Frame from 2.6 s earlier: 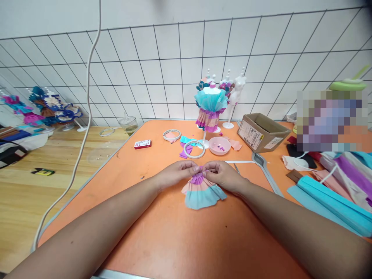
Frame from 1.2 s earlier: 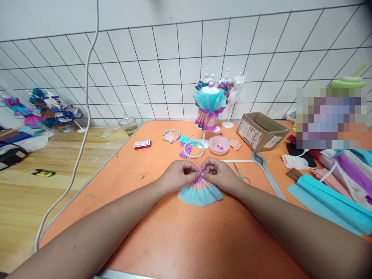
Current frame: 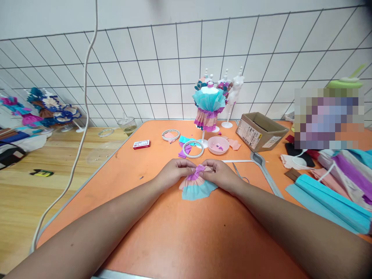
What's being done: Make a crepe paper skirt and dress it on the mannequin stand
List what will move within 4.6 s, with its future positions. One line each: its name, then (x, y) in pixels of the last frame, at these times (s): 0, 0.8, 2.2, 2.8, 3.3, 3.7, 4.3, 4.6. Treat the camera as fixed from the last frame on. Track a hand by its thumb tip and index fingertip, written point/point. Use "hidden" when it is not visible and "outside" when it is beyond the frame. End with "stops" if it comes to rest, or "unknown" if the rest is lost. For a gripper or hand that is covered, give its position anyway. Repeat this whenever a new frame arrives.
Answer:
right hand: (198, 176)/(200, 173) (198, 174)/(198, 170) (201, 169)/(197, 164) (201, 173)/(202, 176) stops

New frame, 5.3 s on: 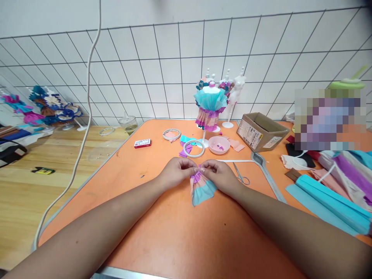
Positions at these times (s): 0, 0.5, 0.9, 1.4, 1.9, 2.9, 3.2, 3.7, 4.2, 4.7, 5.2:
pleated blue, peach and purple crepe paper skirt: (202, 188) (201, 184) (201, 186) (196, 183) (197, 176) (197, 169) (204, 165) (210, 163) (226, 161) (213, 167) (213, 171)
left hand: (200, 170)/(198, 173) (199, 168)/(198, 171) (200, 168)/(198, 171) (194, 163)/(196, 165) (195, 161)/(196, 160) (194, 163)/(195, 161) (190, 161)/(192, 159) (203, 135)/(193, 118) (216, 146)/(209, 141) (210, 172)/(211, 171) (210, 176)/(212, 170)
right hand: (200, 169)/(200, 173) (204, 162)/(199, 165) (202, 167)/(200, 166) (202, 169)/(196, 167) (199, 174)/(203, 171) (200, 173)/(193, 164) (206, 166)/(200, 165) (219, 160)/(216, 161) (232, 161)/(232, 162) (222, 175)/(220, 170) (217, 178)/(216, 179)

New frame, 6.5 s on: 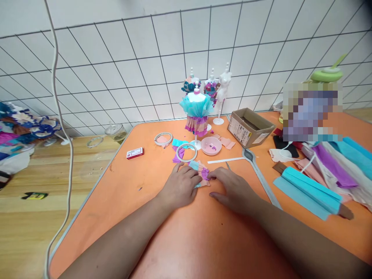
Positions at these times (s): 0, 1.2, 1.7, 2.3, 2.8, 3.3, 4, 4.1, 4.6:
pleated blue, peach and purple crepe paper skirt: (201, 173) (204, 173) (204, 173) (203, 172) (202, 173) (201, 175) (202, 179) stops
white double-sided tape roll: (187, 152) (187, 152) (187, 152) (187, 152) (187, 152) (187, 152) (171, 147) (168, 145) (173, 148)
left hand: (198, 185)/(203, 181) (204, 189)/(204, 186) (203, 190)/(201, 190) (202, 187)/(201, 188) (201, 187)/(199, 188) (189, 169)/(192, 165) (175, 154)/(176, 153) (170, 152)/(171, 150) (178, 164)/(180, 158)
right hand: (214, 191)/(209, 178) (214, 182)/(216, 186) (216, 180)/(215, 181) (213, 183)/(214, 187) (215, 183)/(211, 183) (224, 183)/(212, 184) (218, 190)/(211, 192) (216, 193)/(213, 194) (219, 179)/(214, 175)

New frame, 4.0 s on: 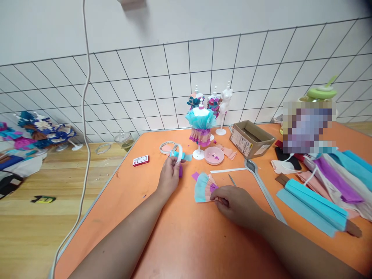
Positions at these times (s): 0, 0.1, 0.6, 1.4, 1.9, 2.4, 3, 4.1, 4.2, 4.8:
white double-sided tape roll: (176, 156) (173, 154) (178, 157) (190, 183) (185, 183) (188, 195) (197, 189) (196, 197) (194, 197) (197, 194)
left hand: (180, 163)/(181, 162) (175, 160)/(176, 158) (183, 173)/(185, 166) (194, 201)/(200, 203) (191, 198)/(193, 197) (182, 202)/(174, 212) (179, 195)/(192, 200) (192, 203)/(190, 209) (191, 201)/(192, 203) (202, 217)/(202, 214)
right hand: (221, 200)/(214, 202) (219, 202)/(216, 204) (222, 189)/(217, 184) (211, 201)/(207, 174) (212, 207)/(200, 188) (209, 205)/(202, 185) (210, 193)/(206, 198) (212, 187)/(214, 205) (212, 189)/(214, 202) (211, 198)/(207, 181)

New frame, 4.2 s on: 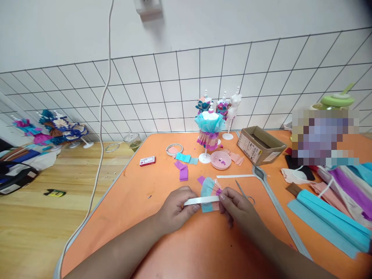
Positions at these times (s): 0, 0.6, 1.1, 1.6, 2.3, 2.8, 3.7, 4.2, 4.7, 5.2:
white double-sided tape roll: (202, 201) (205, 198) (202, 196) (202, 195) (201, 204) (171, 169) (165, 178) stops
small white piece of tape: hidden hidden hidden hidden hidden hidden (204, 199) (204, 202) (204, 201) (208, 210)
left hand: (199, 205)/(199, 206) (210, 222)/(209, 219) (210, 218)/(214, 208) (208, 216)/(213, 206) (205, 219)/(200, 225) (177, 174)/(176, 181) (204, 204)/(208, 206) (207, 203)/(205, 201) (204, 202)/(202, 205) (209, 212)/(207, 214)
right hand: (220, 194)/(221, 207) (218, 203)/(214, 185) (216, 209)/(215, 195) (217, 207)/(223, 207) (219, 217)/(215, 223) (227, 207)/(219, 204) (212, 219)/(202, 197) (218, 210)/(206, 199) (214, 212)/(205, 200) (218, 210)/(212, 206)

